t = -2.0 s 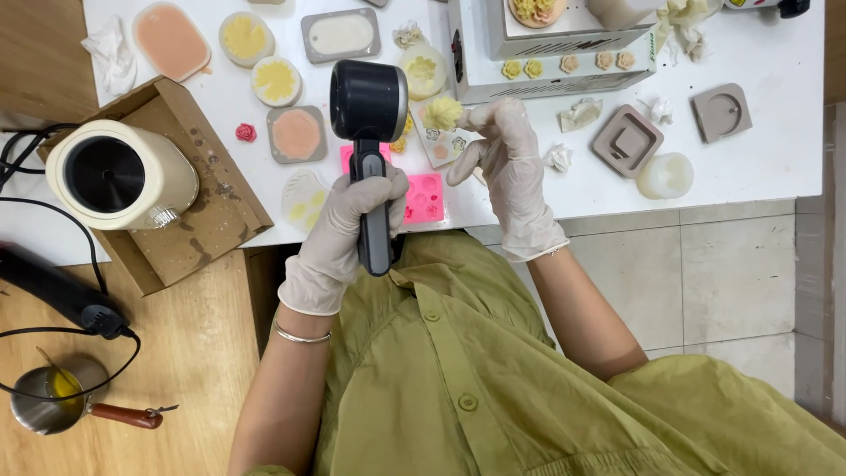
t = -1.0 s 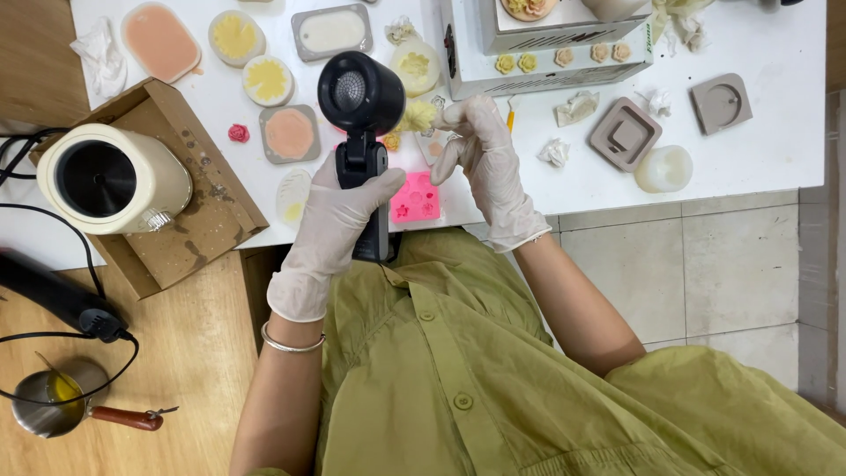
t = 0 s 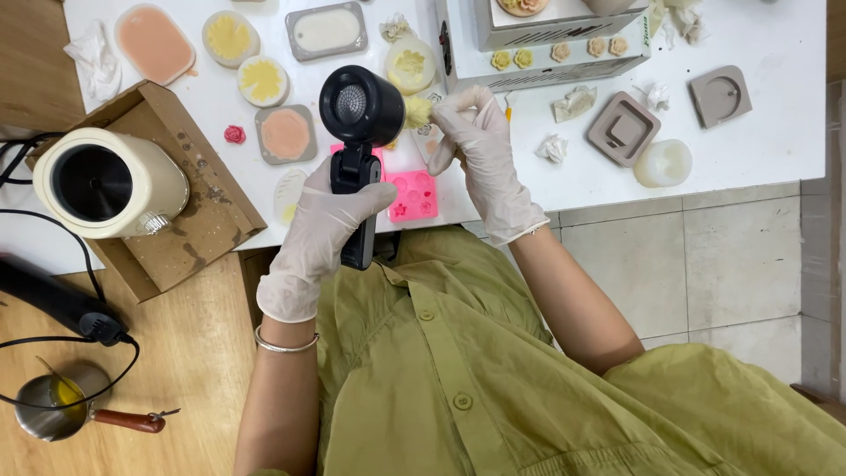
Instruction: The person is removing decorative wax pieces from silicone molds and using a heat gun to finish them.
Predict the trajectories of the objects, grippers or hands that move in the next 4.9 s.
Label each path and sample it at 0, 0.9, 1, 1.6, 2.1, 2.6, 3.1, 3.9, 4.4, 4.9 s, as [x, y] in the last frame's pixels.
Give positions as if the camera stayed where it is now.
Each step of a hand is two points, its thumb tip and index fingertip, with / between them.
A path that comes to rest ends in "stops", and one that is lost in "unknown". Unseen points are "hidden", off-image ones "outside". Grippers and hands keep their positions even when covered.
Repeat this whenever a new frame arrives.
right hand: [441, 112]/[452, 109] [453, 103]/[452, 108] [454, 102]/[451, 110] [454, 101]/[450, 111] [454, 102]/[451, 111] [455, 101]/[449, 112] [454, 100]/[448, 110] [464, 88]/[448, 106] [473, 87]/[450, 106] [457, 99]/[441, 87]

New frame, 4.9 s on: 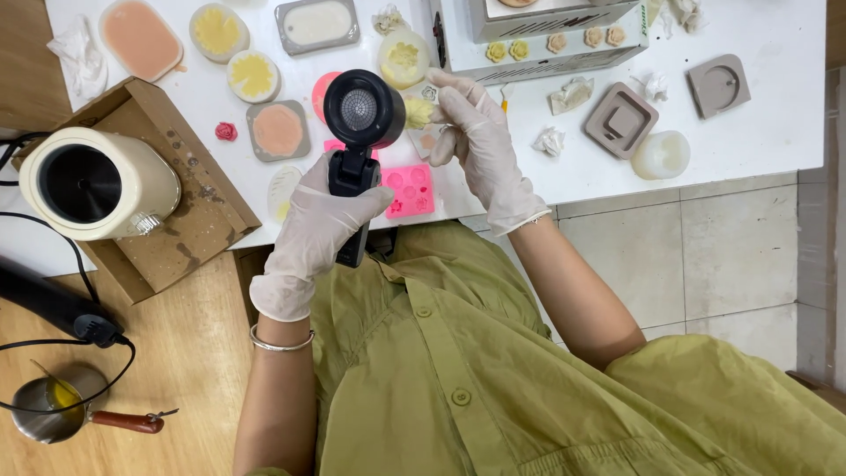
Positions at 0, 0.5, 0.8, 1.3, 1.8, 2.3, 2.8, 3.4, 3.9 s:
right hand: [452, 93]/[436, 82] [439, 103]/[424, 107] [432, 110]/[434, 99] [433, 107]/[432, 95] [459, 88]/[432, 90] [458, 92]/[436, 81] [457, 90]/[428, 89] [451, 75]/[424, 84] [447, 61]/[419, 70]

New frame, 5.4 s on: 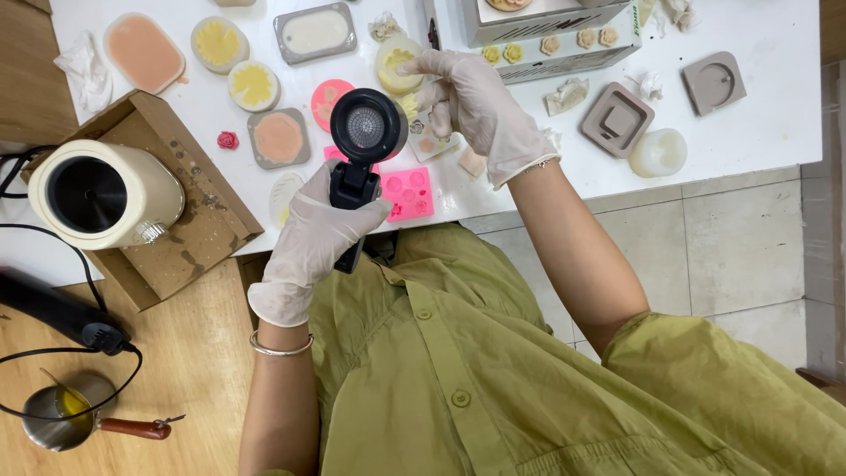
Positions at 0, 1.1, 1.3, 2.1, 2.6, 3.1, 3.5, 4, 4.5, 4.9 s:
black handheld fan-like blower: [358, 168] [351, 163] [345, 162] [349, 164] [349, 165] [347, 165] [344, 162] stops
pale yellow wax leaf: [408, 106] hidden hidden hidden hidden [398, 119] [396, 114] [397, 116] [396, 111] [393, 121]
right hand: [430, 60]/[407, 73] [410, 55]/[389, 72] [405, 65]/[377, 79] [409, 70]/[383, 84] [411, 70]/[386, 80] [423, 56]/[391, 66] [438, 51]/[398, 55] [441, 57]/[401, 69] [450, 71]/[411, 92] [443, 69]/[402, 88]

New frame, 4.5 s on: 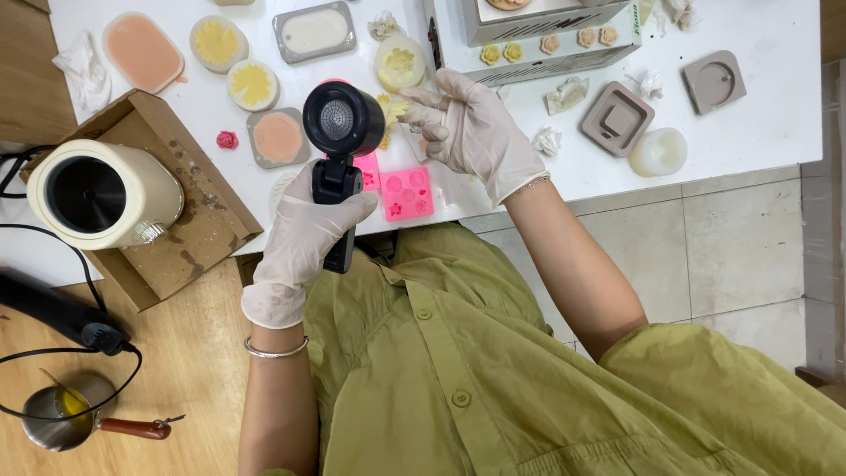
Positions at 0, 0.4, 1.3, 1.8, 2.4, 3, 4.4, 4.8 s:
black handheld fan-like blower: [338, 163] [337, 161] [342, 162] [349, 163] [355, 163] [405, 141] [491, 147] [492, 146]
pale yellow wax leaf: [395, 110] [391, 120] [399, 116] [411, 122] [409, 127] [460, 99] [531, 130] [531, 126]
left hand: [373, 195]/[355, 185] [374, 194]/[356, 184] [377, 195]/[360, 185] [381, 196]/[365, 186] [387, 199]/[370, 184] [429, 180]/[414, 164] [510, 175]/[499, 164] [511, 174]/[496, 163]
right hand: [448, 70]/[409, 91] [441, 68]/[400, 87] [402, 133]/[405, 98] [397, 136]/[401, 93] [419, 126]/[414, 103] [476, 87]/[469, 71] [539, 127]/[543, 108] [538, 120]/[544, 111]

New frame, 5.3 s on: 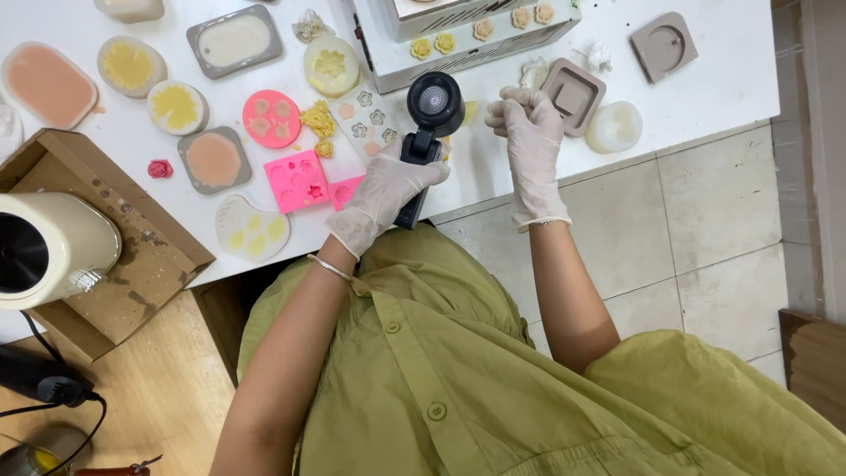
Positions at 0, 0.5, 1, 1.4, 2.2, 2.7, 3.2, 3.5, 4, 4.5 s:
black handheld fan-like blower: [423, 140] [414, 153] [364, 165] [367, 180] [483, 150] [516, 153] [510, 130] [482, 149] stops
left hand: [445, 168]/[432, 154] [431, 180]/[422, 163] [386, 190]/[364, 178] [379, 195]/[358, 186] [256, 268]/[248, 266] [269, 240]/[254, 253] [264, 245]/[247, 250] [267, 244]/[243, 249] [256, 249]/[257, 246] [257, 237]/[265, 238]
right hand: [506, 102]/[501, 94] [483, 154]/[477, 147] [396, 181]/[383, 184] [373, 208]/[369, 180] [469, 167]/[491, 161] [497, 154]/[524, 156] [493, 128]/[527, 128] [316, 188]/[310, 173] [249, 196]/[251, 183] [247, 196]/[260, 193]

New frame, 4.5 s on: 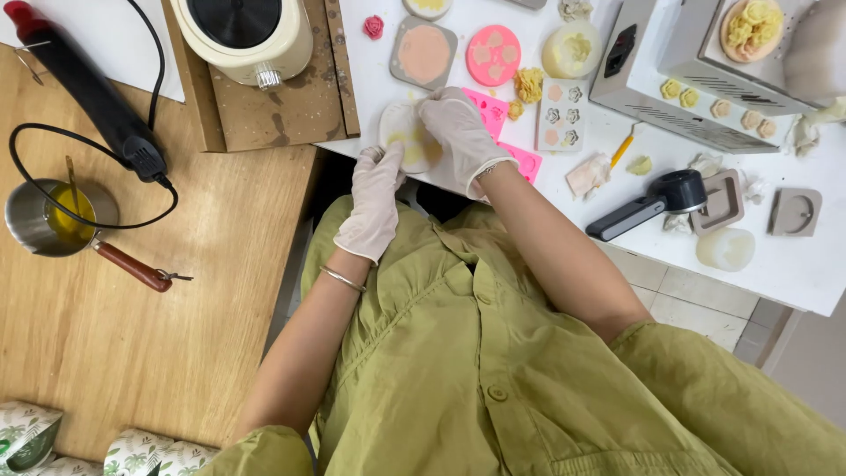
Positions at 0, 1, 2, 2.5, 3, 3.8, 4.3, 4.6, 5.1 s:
translucent white silicone leaf mold: [408, 135] [457, 114] [459, 122] [438, 106] [447, 114] [446, 119] [449, 116] [440, 120] [433, 147]
pale yellow wax leaf: hidden [469, 120] [470, 125] [452, 107] [463, 117] [467, 119] [479, 106] [512, 104] [627, 107]
left hand: [395, 146]/[394, 151] [440, 122]/[427, 103] [441, 122]/[429, 103] [428, 117]/[408, 97] [444, 128]/[436, 101] [449, 135]/[439, 110] [450, 134]/[438, 108] [430, 133]/[423, 101] [423, 150]/[431, 124]
right hand: [423, 107]/[426, 112] [502, 108]/[498, 110] [492, 111]/[477, 102] [494, 110]/[508, 82] [456, 139]/[476, 93] [461, 135]/[476, 96] [479, 116]/[479, 95] [537, 97]/[516, 95] [655, 96]/[640, 99]

